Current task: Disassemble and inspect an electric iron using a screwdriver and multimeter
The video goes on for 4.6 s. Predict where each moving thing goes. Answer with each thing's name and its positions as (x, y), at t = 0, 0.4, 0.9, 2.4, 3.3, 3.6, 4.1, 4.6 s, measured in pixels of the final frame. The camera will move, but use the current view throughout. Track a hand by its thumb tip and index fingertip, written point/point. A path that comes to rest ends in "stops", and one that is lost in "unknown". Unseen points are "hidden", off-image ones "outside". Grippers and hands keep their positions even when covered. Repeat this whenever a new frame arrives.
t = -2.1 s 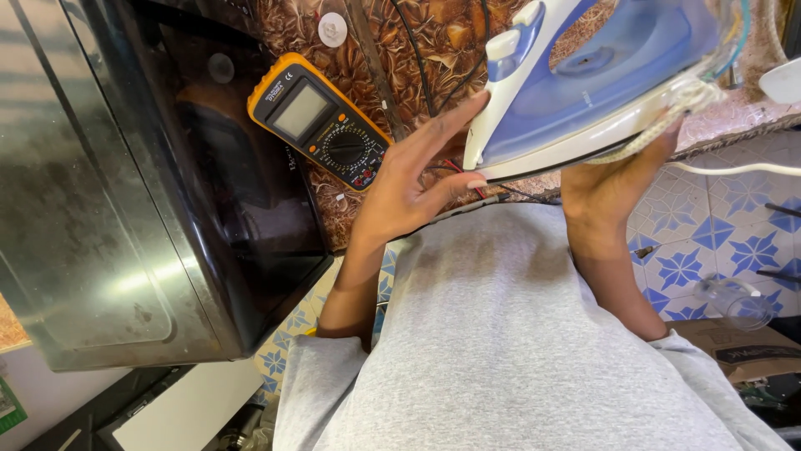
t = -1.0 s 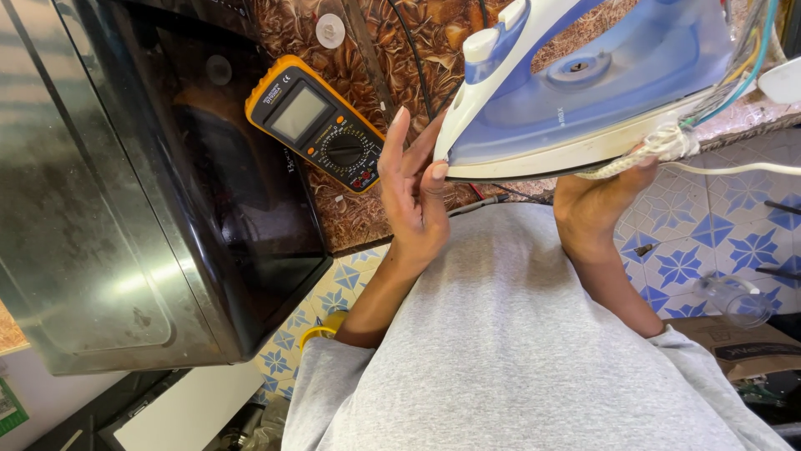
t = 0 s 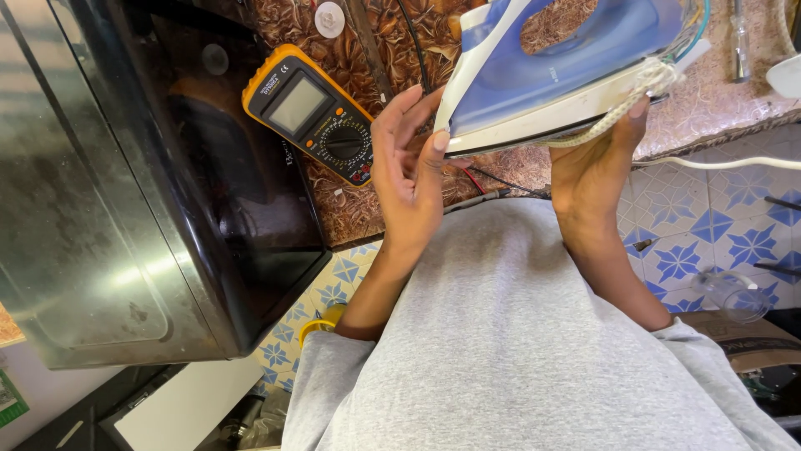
blue and white electric iron: (563, 69) (562, 70) (558, 75) (536, 104) (530, 110) (523, 111) (525, 105) (529, 107)
clear-handled screwdriver: hidden hidden hidden (627, 97) (626, 104) (627, 98) (590, 97) (585, 95)
white plastic iron heel cover: hidden hidden hidden (511, 202) (492, 202) (489, 202) (495, 202) (493, 207)
left hand: (444, 137)/(414, 89) (439, 136)/(422, 96) (448, 154)/(451, 116) (566, 65)/(554, 26) (553, 57)/(557, 33) (548, 60)/(552, 35) (538, 57)/(539, 36) (534, 60)/(535, 40)
right hand: (640, 113)/(619, 62) (652, 108)/(616, 65) (648, 103)/(598, 71) (646, 112)/(632, 82) (648, 131)/(631, 95) (652, 122)/(638, 81) (599, 126)/(593, 73) (589, 111)/(573, 68)

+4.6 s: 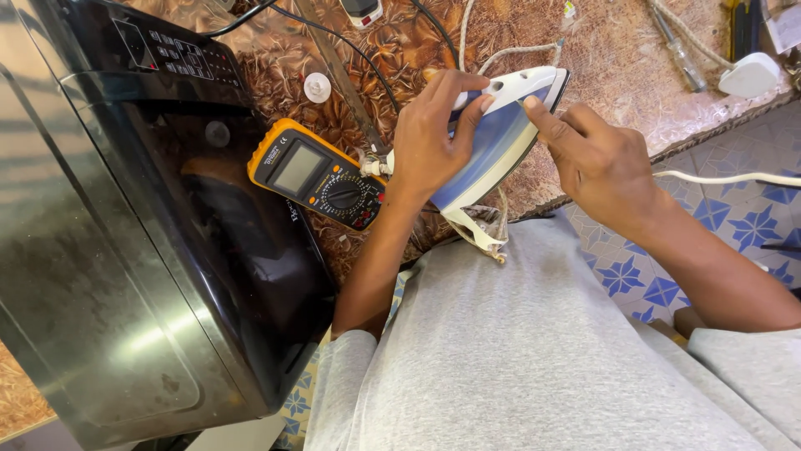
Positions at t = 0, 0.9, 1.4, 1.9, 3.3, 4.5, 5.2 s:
blue and white electric iron: (491, 138) (490, 152) (494, 135) (500, 126) (509, 136) (515, 138) (521, 139)
clear-handled screwdriver: (541, 119) hidden hidden hidden (566, 144) (565, 159) (580, 152)
white plastic iron heel cover: (474, 231) (481, 239) (499, 205) (514, 198) (537, 197) stops
left hand: (487, 98)/(485, 81) (513, 123)/(490, 89) (497, 157)/(476, 113) (506, 148)/(483, 111) (514, 167)/(489, 120) (518, 165)/(495, 123) (525, 170)/(506, 126)
right hand: (548, 132)/(524, 98) (558, 118)/(526, 95) (542, 186)/(511, 149) (542, 162)/(541, 121) (560, 167)/(556, 131) (551, 165)/(564, 131) (569, 162)/(585, 132)

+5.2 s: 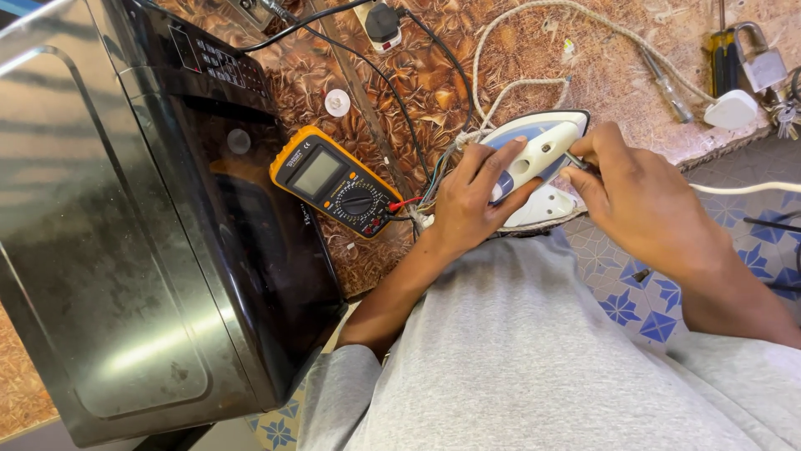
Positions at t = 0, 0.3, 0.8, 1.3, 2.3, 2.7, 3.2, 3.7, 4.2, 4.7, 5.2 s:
blue and white electric iron: (532, 153) (533, 157) (530, 157) (527, 154) (532, 156) (534, 158) (536, 154) (544, 150) (541, 168) (539, 172) (531, 160)
clear-handled screwdriver: (586, 168) (591, 170) (594, 176) (587, 184) (572, 182) (575, 183) (570, 182) (572, 177) (567, 188) (561, 189) (556, 177)
left hand: (534, 183)/(519, 139) (533, 185)/(521, 142) (530, 186)/(516, 141) (539, 176)/(522, 143) (550, 172)/(516, 149) (551, 178)/(518, 151) (549, 168)/(531, 139) (551, 172)/(560, 121) (550, 182)/(561, 142) (553, 186)/(549, 151) (542, 170)/(536, 141)
right hand: (575, 177)/(591, 149) (581, 183)/(593, 159) (567, 186)/(581, 156) (567, 195)/(575, 159) (566, 194)/(566, 166) (571, 198)/(573, 167) (559, 189)/(572, 164) (563, 187)/(574, 162) (563, 200)/(571, 182) (559, 202)/(573, 184) (564, 189)/(573, 167)

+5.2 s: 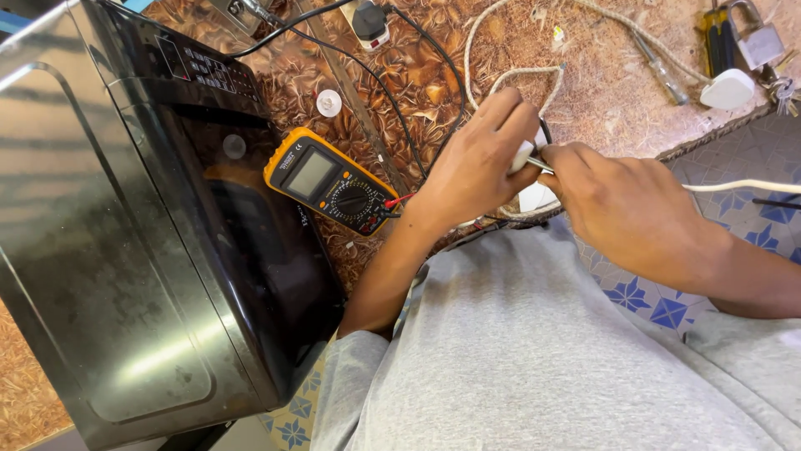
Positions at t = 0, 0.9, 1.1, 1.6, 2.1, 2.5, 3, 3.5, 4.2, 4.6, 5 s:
blue and white electric iron: (522, 153) (503, 172) (501, 169) (502, 175) (499, 169) (496, 170) (490, 179) (482, 185) (473, 166) (467, 170) (461, 177)
clear-handled screwdriver: (548, 169) hidden hidden hidden hidden hidden hidden hidden hidden hidden (504, 147)
left hand: (534, 163)/(525, 134) (531, 178)/(507, 161) (528, 174)/(502, 156) (531, 153)/(502, 140) (517, 152)/(495, 161) (511, 143)/(481, 161) (507, 142)/(474, 165) (499, 152)/(466, 166) (449, 108)/(424, 129) (424, 110)/(400, 141) (399, 110)/(390, 148)
right hand: (556, 181)/(564, 158) (529, 144)/(493, 135) (530, 145)/(486, 132) (543, 157)/(482, 112) (520, 168)/(471, 134) (514, 164)/(465, 134) (506, 163)/(458, 134) (501, 159)/(460, 136) (530, 149)/(528, 154) (515, 157)/(508, 145) (489, 161)/(507, 149)

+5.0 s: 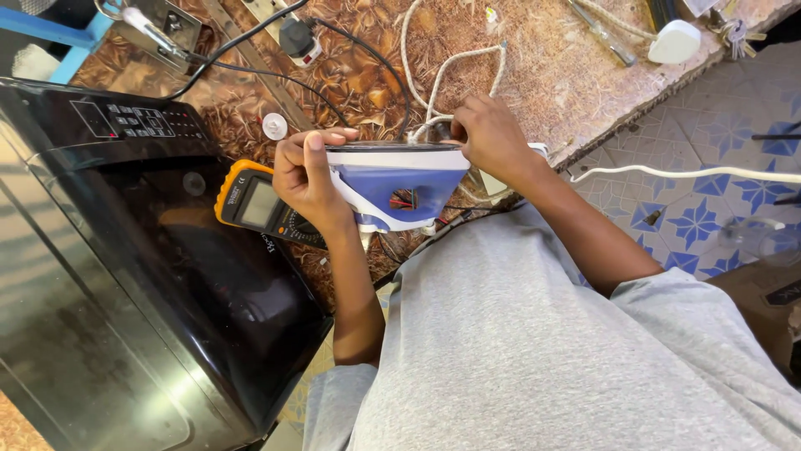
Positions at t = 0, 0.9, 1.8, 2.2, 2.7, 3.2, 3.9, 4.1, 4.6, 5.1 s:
blue and white electric iron: (394, 184) (378, 222) (423, 202) (421, 206) (425, 208) (428, 211) (430, 211) (427, 215) stops
clear-handled screwdriver: (458, 130) (508, 92) (485, 147) (481, 153) (474, 152) (477, 151) (451, 163) (449, 167) (446, 171) (441, 173)
left hand: (312, 134)/(317, 172) (311, 129)/(297, 174) (418, 107)/(399, 118) (416, 115)/(398, 127) (429, 114)/(413, 124) (440, 120)/(421, 130) (447, 120)/(426, 128) (442, 121)/(425, 131) stops
right hand: (447, 147)/(462, 132) (509, 84)/(513, 56) (494, 152)/(504, 132) (491, 164)/(498, 152) (484, 164)/(453, 147) (486, 166)/(454, 162) (443, 170)/(459, 158) (440, 171)/(458, 158) (438, 174)/(466, 168) (436, 171)/(448, 167)

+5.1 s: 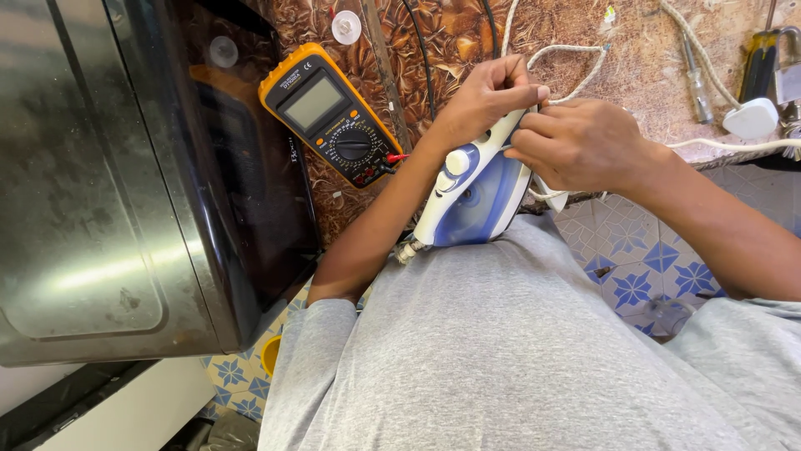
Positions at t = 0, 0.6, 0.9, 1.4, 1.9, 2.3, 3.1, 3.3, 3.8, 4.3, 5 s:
clear-handled screwdriver: (518, 147) (582, 116) (576, 123) (560, 117) (564, 121) (568, 123) (553, 100) (553, 96) (550, 89) (497, 144) (503, 155)
left hand: (543, 94)/(518, 98) (536, 83)/(512, 87) (530, 79)/(504, 84) (527, 82)/(499, 87) (531, 90)/(507, 92) (531, 89)/(506, 93) (515, 79)/(498, 86) (510, 79)/(500, 83) (508, 77)/(496, 80) (506, 78)/(482, 82) (503, 82)/(484, 84)
right hand: (514, 142)/(528, 143) (527, 141)/(523, 130) (496, 136)/(525, 136) (493, 138)/(514, 139) (501, 145)/(516, 148) (507, 146)/(513, 144) (504, 137)/(499, 133) (500, 137)/(488, 130) (503, 134)/(492, 134) (497, 149)/(487, 129) (502, 164)/(490, 147)

